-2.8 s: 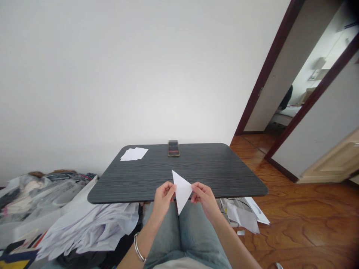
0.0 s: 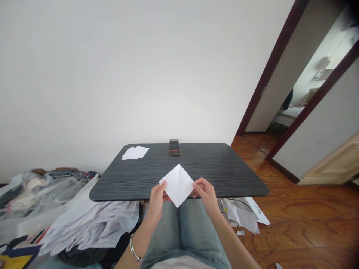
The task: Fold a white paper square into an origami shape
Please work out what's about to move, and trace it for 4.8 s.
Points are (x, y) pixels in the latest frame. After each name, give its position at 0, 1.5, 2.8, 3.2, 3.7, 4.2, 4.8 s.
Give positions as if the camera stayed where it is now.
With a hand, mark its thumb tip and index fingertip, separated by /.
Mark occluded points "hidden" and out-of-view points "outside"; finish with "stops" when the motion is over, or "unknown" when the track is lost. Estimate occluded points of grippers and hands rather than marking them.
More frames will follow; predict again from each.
left hand: (168, 181)/(172, 187) (173, 192)/(177, 190) (173, 190)/(172, 190) (174, 190)/(170, 194) (176, 188)/(173, 190) (178, 183)/(173, 190) (182, 188)/(179, 192)
right hand: (193, 183)/(194, 186) (192, 193)/(188, 191) (191, 192)/(192, 191) (193, 188)/(195, 191) (192, 186)/(197, 193) (190, 189)/(194, 196) (188, 188)/(190, 193)

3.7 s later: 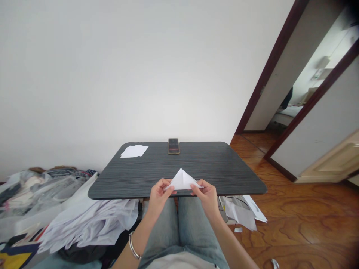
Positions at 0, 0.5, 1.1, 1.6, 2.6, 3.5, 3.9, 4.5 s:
white origami paper square: (182, 181) (181, 184) (182, 187) (183, 184) (182, 188) (181, 190) stops
left hand: (175, 186)/(172, 189) (177, 182)/(171, 189) (181, 186)/(177, 190) (179, 191)/(175, 181) (183, 184)/(182, 186) (182, 181)/(181, 182) stops
right hand: (191, 185)/(195, 191) (189, 187)/(193, 194) (187, 186)/(189, 192) (188, 185)/(193, 192) (185, 185)/(188, 191) (185, 187)/(189, 193) stops

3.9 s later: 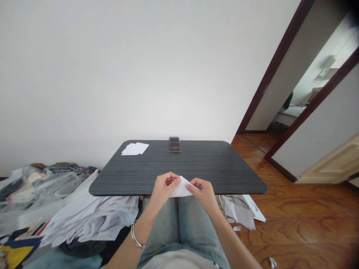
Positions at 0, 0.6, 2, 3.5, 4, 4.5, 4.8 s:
white origami paper square: (182, 188) (182, 189) (179, 181) stops
left hand: (183, 179)/(181, 182) (182, 179)/(181, 182) (175, 174)/(174, 175) stops
right hand: (186, 185)/(189, 191) (186, 185)/(190, 191) (193, 178)/(192, 182) (195, 176)/(192, 179) (199, 177)/(192, 176) (195, 176)/(193, 181) (195, 177)/(192, 180)

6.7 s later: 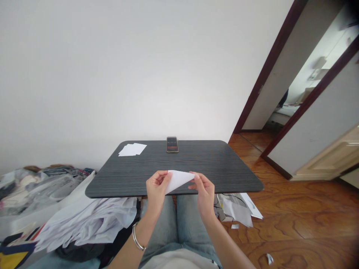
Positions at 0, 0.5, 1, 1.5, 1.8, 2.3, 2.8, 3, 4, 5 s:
left hand: (172, 174)/(170, 174) (180, 179)/(178, 176) (179, 178)/(178, 178) (178, 178)/(177, 179) (178, 177)/(177, 179) (177, 177)/(176, 177) (177, 176)/(176, 177) (177, 177)/(177, 177) (172, 174)/(171, 173) (171, 174)/(169, 171)
right hand: (196, 176)/(190, 174) (191, 176)/(190, 180) (190, 175)/(189, 179) (191, 175)/(189, 179) (192, 175)/(189, 179) (195, 174)/(188, 175) (190, 174)/(186, 179) (194, 173)/(186, 178) (188, 176)/(187, 182) (181, 183)/(183, 192)

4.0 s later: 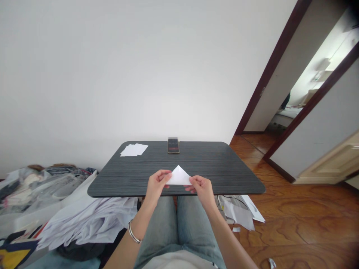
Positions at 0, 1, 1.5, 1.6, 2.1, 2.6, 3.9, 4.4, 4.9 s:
white origami paper square: (179, 177) (174, 177) (179, 185) (179, 186) (178, 189) stops
right hand: (189, 177)/(188, 183) (182, 183)/(184, 192) (182, 182)/(182, 187) (183, 183)/(182, 188) (184, 182)/(186, 189) (185, 182)/(187, 190) stops

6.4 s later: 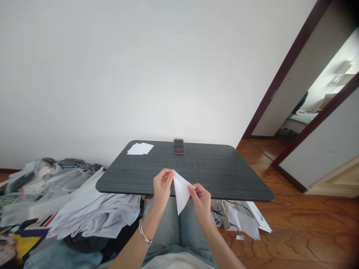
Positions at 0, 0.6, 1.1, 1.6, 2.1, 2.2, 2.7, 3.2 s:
white origami paper square: (181, 191) (180, 191) (180, 192) (182, 191) (189, 185) (187, 184) (182, 181) (179, 184)
left hand: (175, 171)/(175, 176) (173, 170)/(173, 175) (169, 170)/(170, 178) (174, 174)/(174, 176) (179, 181)/(175, 179) (181, 185)/(178, 181) (179, 183)/(176, 183) (183, 191)/(183, 193)
right hand: (190, 186)/(190, 194) (188, 186)/(189, 195) (188, 185)/(189, 193) (189, 184)/(190, 193) (192, 177)/(193, 184) (190, 176)/(190, 182) (187, 184)/(190, 190) (185, 186)/(188, 192)

